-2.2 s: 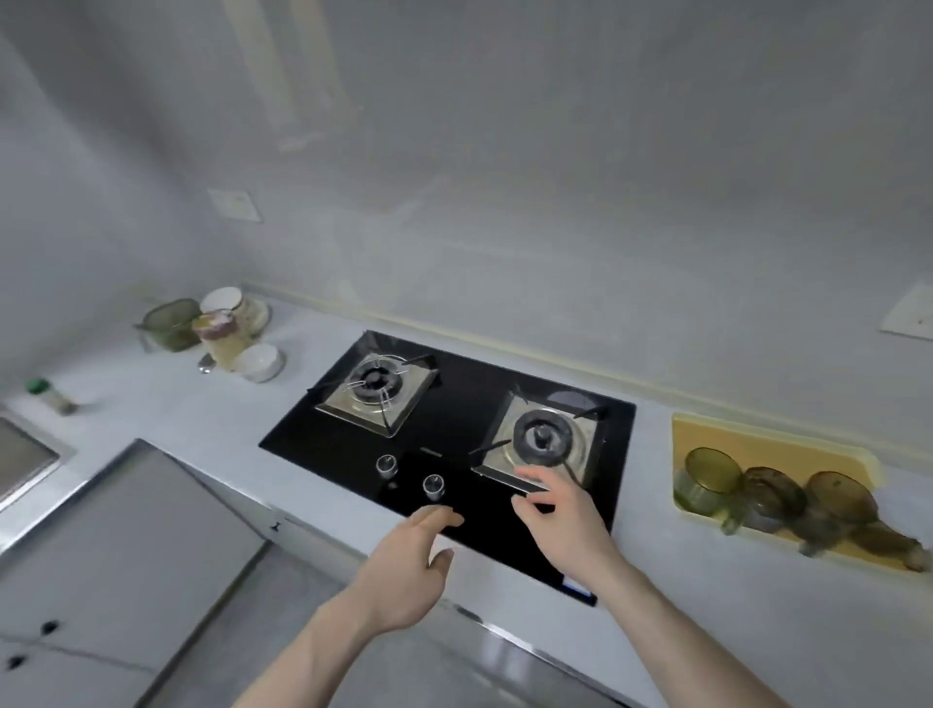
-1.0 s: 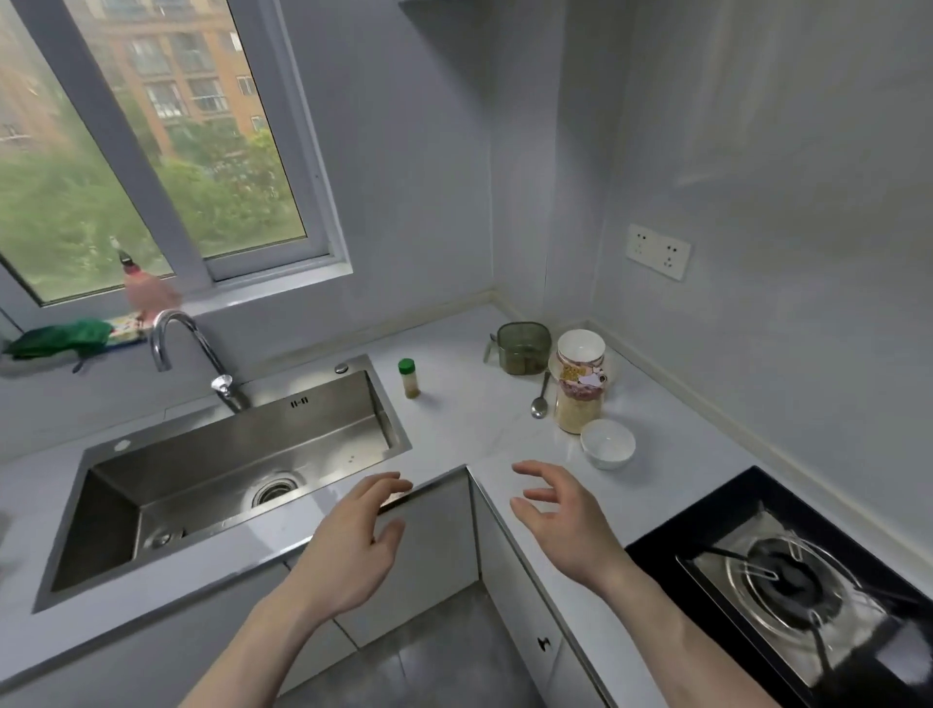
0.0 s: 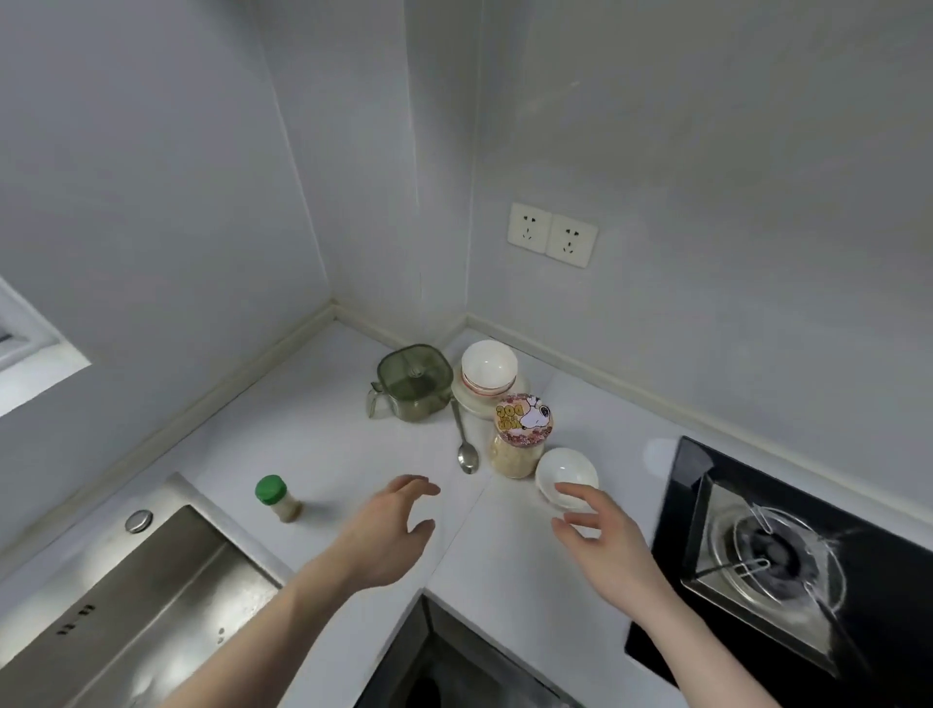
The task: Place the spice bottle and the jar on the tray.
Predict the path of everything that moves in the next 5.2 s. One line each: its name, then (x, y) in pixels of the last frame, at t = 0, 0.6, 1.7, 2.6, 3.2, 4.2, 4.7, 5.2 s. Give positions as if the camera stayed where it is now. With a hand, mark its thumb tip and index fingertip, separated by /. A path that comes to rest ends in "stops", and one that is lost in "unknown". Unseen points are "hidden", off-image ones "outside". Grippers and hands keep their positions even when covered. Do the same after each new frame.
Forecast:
spice bottle with green cap: (278, 498) (278, 498) (278, 498) (278, 498) (284, 495) (547, 515) outside outside
jar with colorful printed lid: (519, 436) (528, 438) (504, 485) (489, 493) (483, 496) (632, 571) outside outside
left hand: (429, 517)/(440, 486) (520, 454)/(537, 398) (511, 504)/(508, 443) (356, 490)/(335, 439) (283, 497)/(285, 470) (551, 522)/(572, 489) outside outside
right hand: (556, 518)/(556, 485) (631, 514)/(635, 482) (595, 518)/(603, 491) (495, 519)/(499, 442) (462, 511)/(484, 453) (613, 599)/(673, 528) outside outside

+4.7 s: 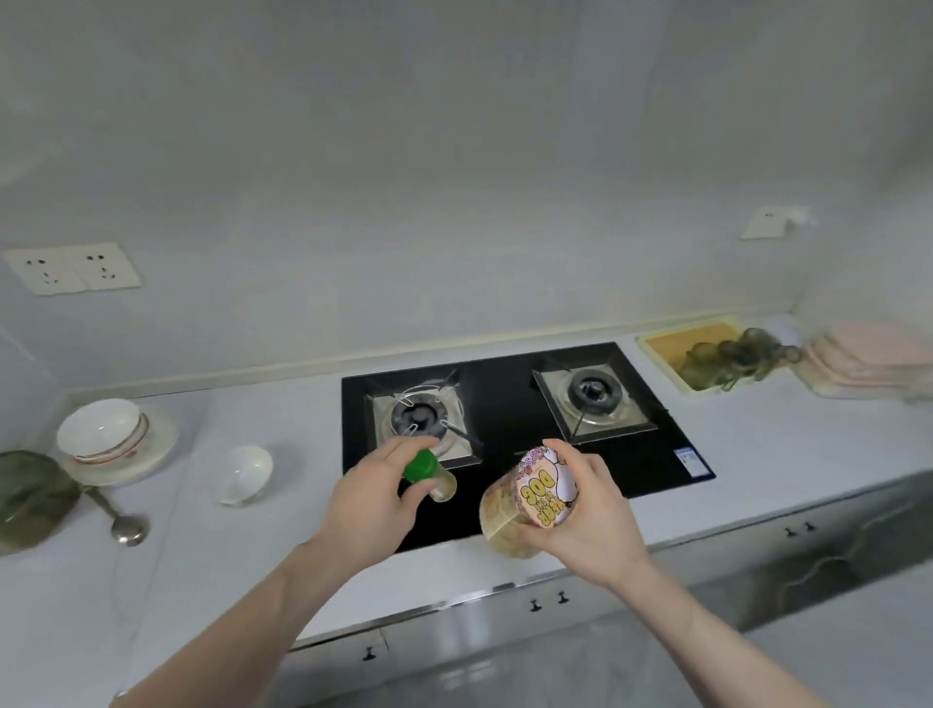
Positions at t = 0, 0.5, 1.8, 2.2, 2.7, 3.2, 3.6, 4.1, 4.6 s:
spice bottle with green cap: (430, 474) (666, 444) (812, 378) (777, 385) (747, 382) (694, 358) (684, 320) (688, 329) (750, 306)
jar with colorful printed lid: (525, 501) (772, 490) (907, 388) (870, 377) (843, 373) (827, 372) stops
left hand: (432, 478)/(438, 438) (666, 447)/(673, 412) (817, 383)/(809, 364) (782, 390)/(773, 371) (752, 385)/(743, 369) (700, 358)/(684, 349) (691, 319)/(676, 314) (696, 329)/(680, 319) (746, 320)/(745, 308)
right hand: (514, 536)/(542, 443) (755, 514)/(793, 442) (903, 393)/(908, 356) (864, 383)/(870, 351) (833, 380)/(849, 349) (812, 370)/(847, 347) stops

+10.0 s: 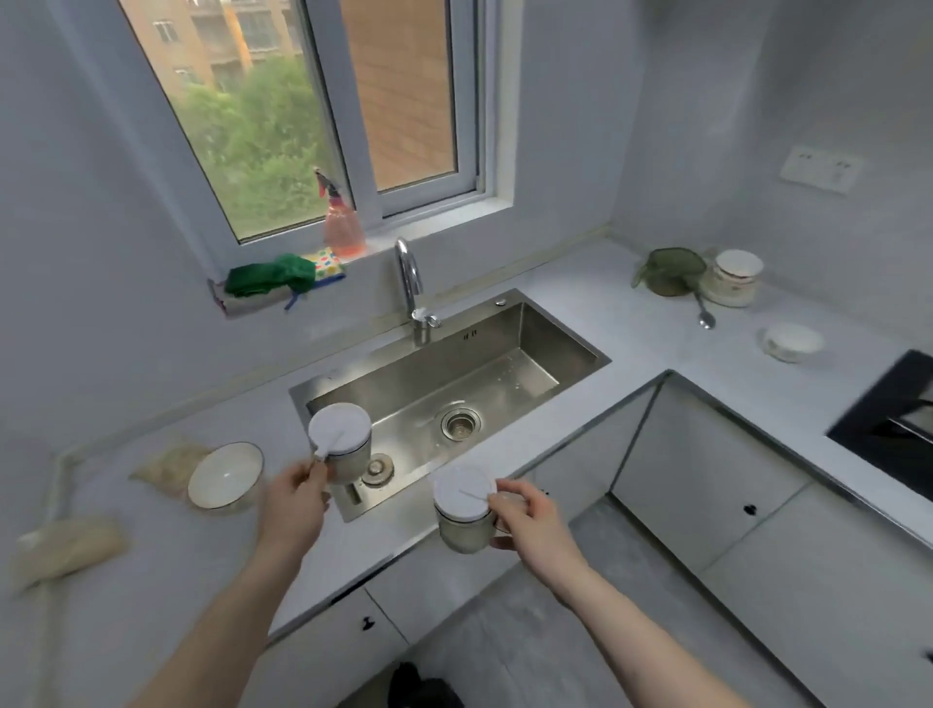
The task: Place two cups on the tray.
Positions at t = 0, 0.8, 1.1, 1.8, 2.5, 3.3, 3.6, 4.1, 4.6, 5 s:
glass cup with white lid: (341, 442) outside outside outside outside outside outside outside outside outside
glass cup with white lid: (465, 507) outside outside outside hidden hidden hidden hidden hidden outside
left hand: (320, 465)/(330, 485) outside outside outside outside outside outside outside outside outside
right hand: (487, 499)/(487, 488) outside outside unknown

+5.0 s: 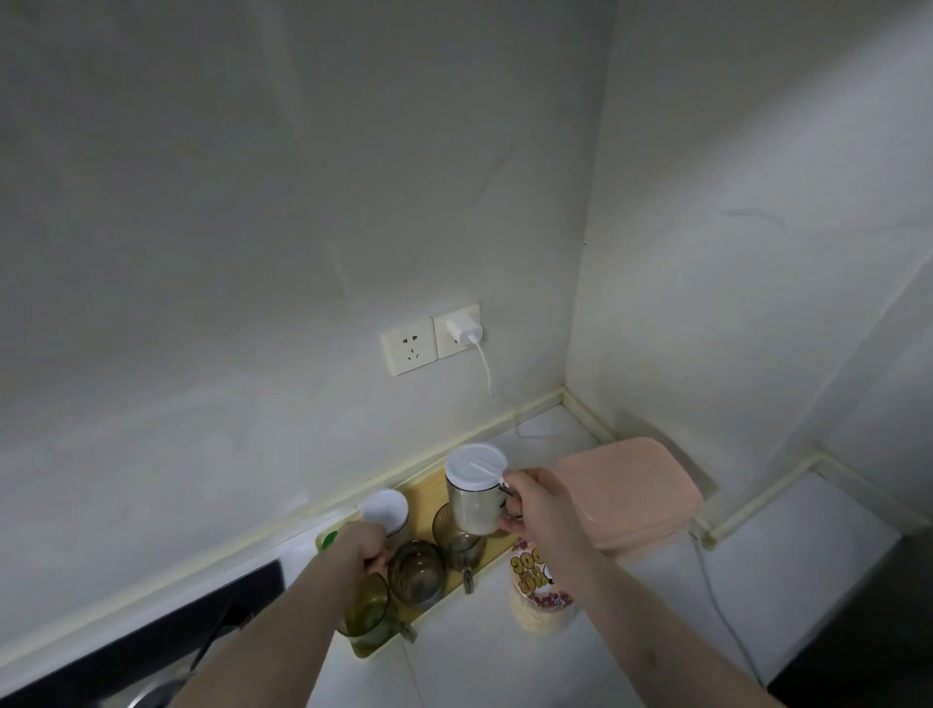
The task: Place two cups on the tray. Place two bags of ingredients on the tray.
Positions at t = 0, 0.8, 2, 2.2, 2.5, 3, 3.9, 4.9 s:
glass cup with white lid: (478, 488) (422, 476) (433, 493) (435, 496) (435, 496) hidden hidden hidden
left hand: (373, 548)/(379, 556) (313, 594)/(309, 571) (306, 639)/(299, 600) outside/(249, 695) outside unknown
right hand: (501, 477)/(504, 482) (445, 460)/(437, 461) (427, 486)/(405, 468) (334, 587)/(298, 587) outside unknown

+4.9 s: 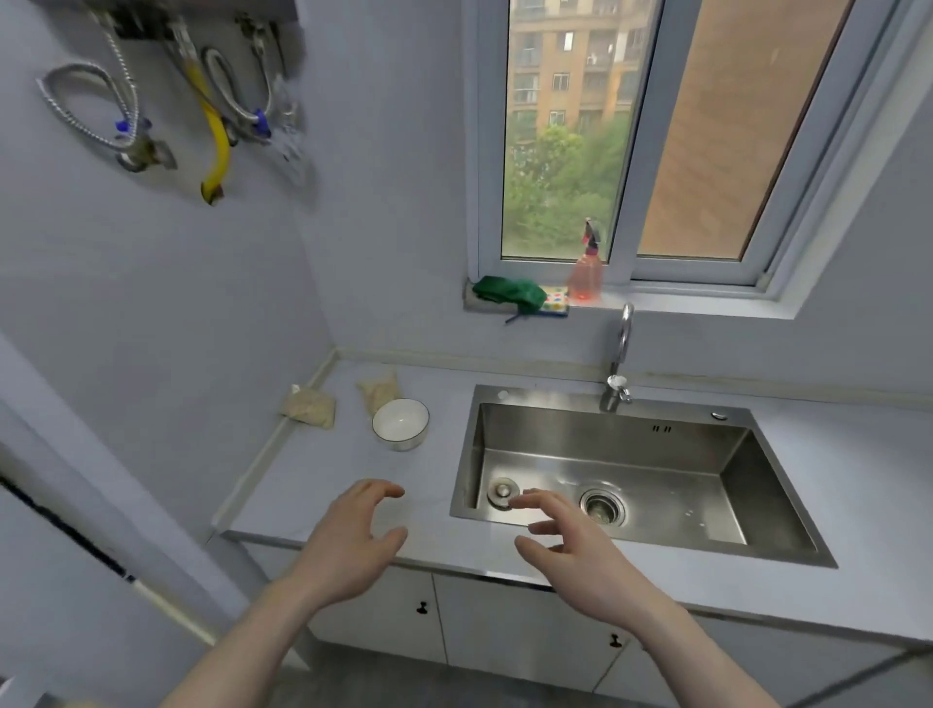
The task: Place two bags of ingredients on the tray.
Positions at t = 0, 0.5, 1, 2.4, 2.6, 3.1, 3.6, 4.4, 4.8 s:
clear bag of oats: (309, 406) (309, 406) (309, 406) (311, 398) (311, 402) (316, 396) (367, 357) (575, 500) outside
clear bag of oats: (380, 391) (380, 391) (380, 391) (379, 389) (373, 370) (403, 332) (437, 345) (654, 561) outside
left hand: (403, 525)/(405, 489) (360, 428)/(356, 407) (312, 395)/(299, 387) (310, 389)/(307, 395) (309, 391)/(300, 396) (306, 382)/(300, 378) (358, 327)/(350, 320) (582, 467)/(571, 457) outside
right hand: (519, 536)/(507, 506) (468, 413)/(459, 398) (416, 377)/(413, 368) (405, 394)/(407, 403) (398, 366)/(399, 371) (416, 314)/(420, 315) (465, 323)/(469, 321) (725, 557)/(730, 555) outside

